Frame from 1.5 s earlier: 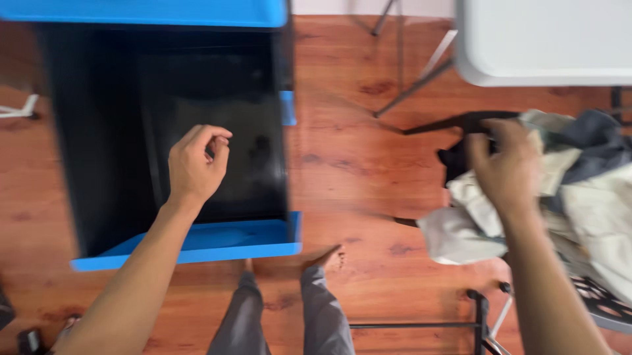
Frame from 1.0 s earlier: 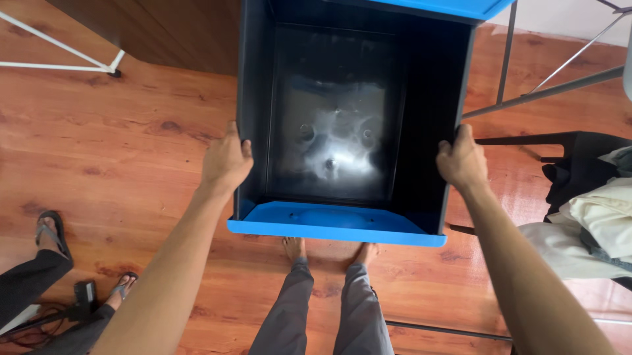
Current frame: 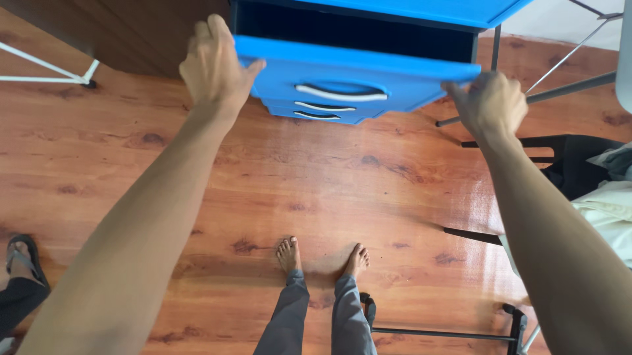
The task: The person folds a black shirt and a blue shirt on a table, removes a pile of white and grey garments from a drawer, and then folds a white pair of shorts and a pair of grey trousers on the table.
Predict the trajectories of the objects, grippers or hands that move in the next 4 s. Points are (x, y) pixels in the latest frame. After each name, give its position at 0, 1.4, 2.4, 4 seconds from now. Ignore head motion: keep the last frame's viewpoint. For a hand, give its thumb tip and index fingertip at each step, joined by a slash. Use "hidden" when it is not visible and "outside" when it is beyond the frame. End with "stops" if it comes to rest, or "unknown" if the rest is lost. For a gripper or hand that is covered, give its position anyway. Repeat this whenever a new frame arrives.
blue plastic drawer with black interior: (354, 59) (398, 155) hidden hidden
white shorts with yellow tag: (610, 212) outside hidden hidden
left hand: (261, 62)/(226, 39) (630, 219)/(627, 176) unknown
right hand: (445, 90)/(481, 82) outside unknown

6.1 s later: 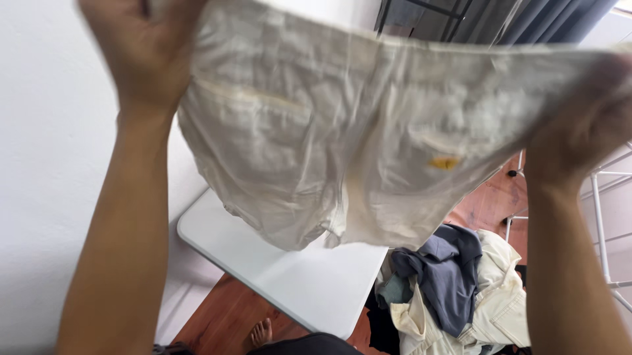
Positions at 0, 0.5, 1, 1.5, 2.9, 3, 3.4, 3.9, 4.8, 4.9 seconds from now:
white shorts with yellow tag: (360, 138) (361, 138) (366, 130) (399, 125) (311, 209) (308, 209) (314, 213) (320, 212) stops
left hand: (194, 3)/(179, 18) (343, 3)/(333, 18) (359, 17)/(378, 20) (309, 162)/(303, 155) (271, 257)/(285, 243) (270, 258)/(284, 243) (275, 261)/(285, 253) (302, 227)/(301, 224) (308, 225)/(303, 213) (291, 217)/(291, 203)
right hand: (554, 63)/(531, 78) (376, 20)/(377, 36) outside outside (400, 247)/(423, 248) (405, 252)/(423, 237) (415, 258)/(421, 248) (414, 267)/(418, 257) (360, 252)/(363, 233) (350, 263)/(347, 241)

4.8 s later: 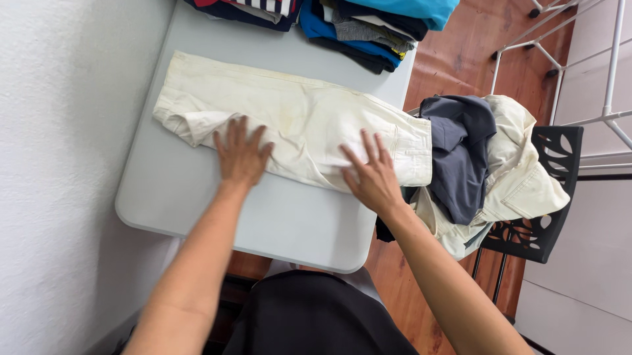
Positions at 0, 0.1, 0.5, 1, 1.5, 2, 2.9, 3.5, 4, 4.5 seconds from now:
white shorts with yellow tag: (294, 123) (290, 123) (305, 129) (315, 128) (314, 132) (311, 133) (303, 134) (274, 110) (273, 129) (268, 131)
left hand: (271, 144)/(261, 127) (246, 140)/(240, 119) (199, 140)/(175, 93) (188, 146)/(183, 128) (170, 147)/(171, 131) (166, 149)/(163, 126) (308, 173)/(302, 148) (185, 101)/(242, 108) (204, 123)/(189, 109) (211, 125)/(183, 120)
right hand: (346, 170)/(345, 145) (335, 184)/(326, 159) (309, 184)/(317, 166) (320, 160)/(326, 161) (318, 163)/(325, 169) (311, 171)/(328, 180) (427, 152)/(420, 148) (223, 135)/(237, 118) (279, 152)/(282, 126) (296, 140)/(323, 131)

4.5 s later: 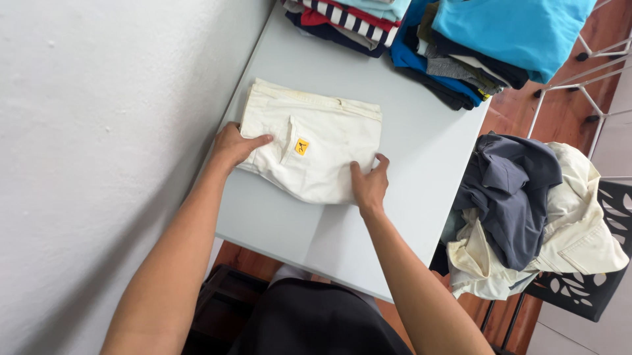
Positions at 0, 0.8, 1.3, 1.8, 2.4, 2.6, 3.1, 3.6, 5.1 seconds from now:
white shorts with yellow tag: (311, 141) (306, 91) (310, 92) (299, 75) stops
grey short trousers: (509, 195) (509, 195) (509, 195) (498, 204) (520, 222) (539, 247) (590, 220) (561, 135) outside
left hand: (272, 136)/(239, 124) (285, 110)/(276, 80) (355, 152)/(363, 133) (466, 237)/(484, 219) (544, 222)/(554, 207) (611, 239)/outside outside unknown
right hand: (355, 164)/(381, 158) (341, 141)/(352, 117) (443, 210)/(447, 194) (490, 278)/(508, 247) (536, 254)/(557, 235) (589, 231)/(616, 217) outside outside outside

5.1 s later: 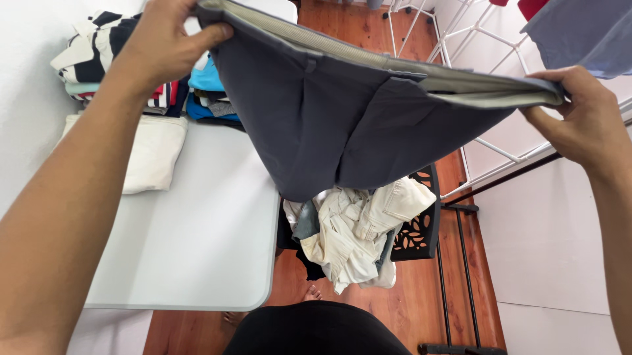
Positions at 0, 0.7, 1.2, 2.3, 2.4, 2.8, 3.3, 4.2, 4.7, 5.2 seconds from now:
grey short trousers: (355, 113) (366, 142) (366, 152) (317, 108) (317, 113) (333, 118) (335, 99) (222, 206) (234, 212) (240, 209)
left hand: (223, 36)/(223, 8) outside (395, 39)/(394, 42) (324, 8)/outside (335, 20)/outside (286, 125)/(283, 96) (194, 148)/(190, 142) (204, 285)/(204, 273) (215, 295)/(217, 285) (219, 258)/(219, 249)
right hand: (526, 102)/(532, 83) (516, 9)/(511, 25) (401, 44)/(395, 55) outside (420, 11)/outside (383, 22)/(381, 6) outside (345, 203)/(334, 198) (347, 207)/(345, 186) (355, 206)/(348, 190)

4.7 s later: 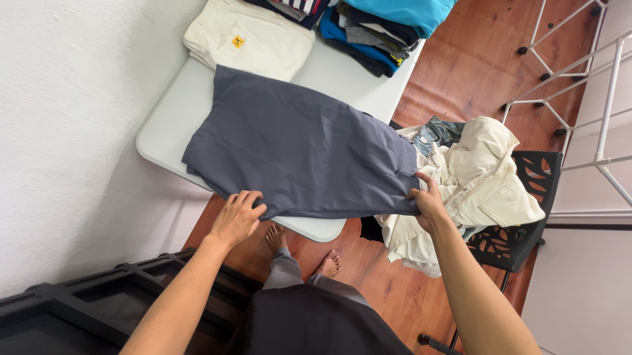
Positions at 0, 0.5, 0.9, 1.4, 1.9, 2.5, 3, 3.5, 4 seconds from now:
grey short trousers: (301, 150) (309, 149) (309, 149) (314, 148) (314, 150) (312, 153) (294, 146) (288, 153) (286, 154)
left hand: (255, 217)/(260, 210) (273, 187)/(276, 178) (283, 165)/(286, 155) (233, 189)/(254, 173) (217, 171)/(246, 163) (286, 196)/(291, 184) (277, 163)/(288, 169) (263, 153)/(261, 143) (243, 148)/(233, 140)
right hand: (409, 194)/(416, 173) (418, 197)/(417, 178) (416, 204)/(417, 182) (418, 205)/(419, 184) (417, 205)/(418, 184) (416, 205)/(417, 182) (323, 165)/(325, 129) (293, 171)/(288, 154) (317, 172)/(327, 150)

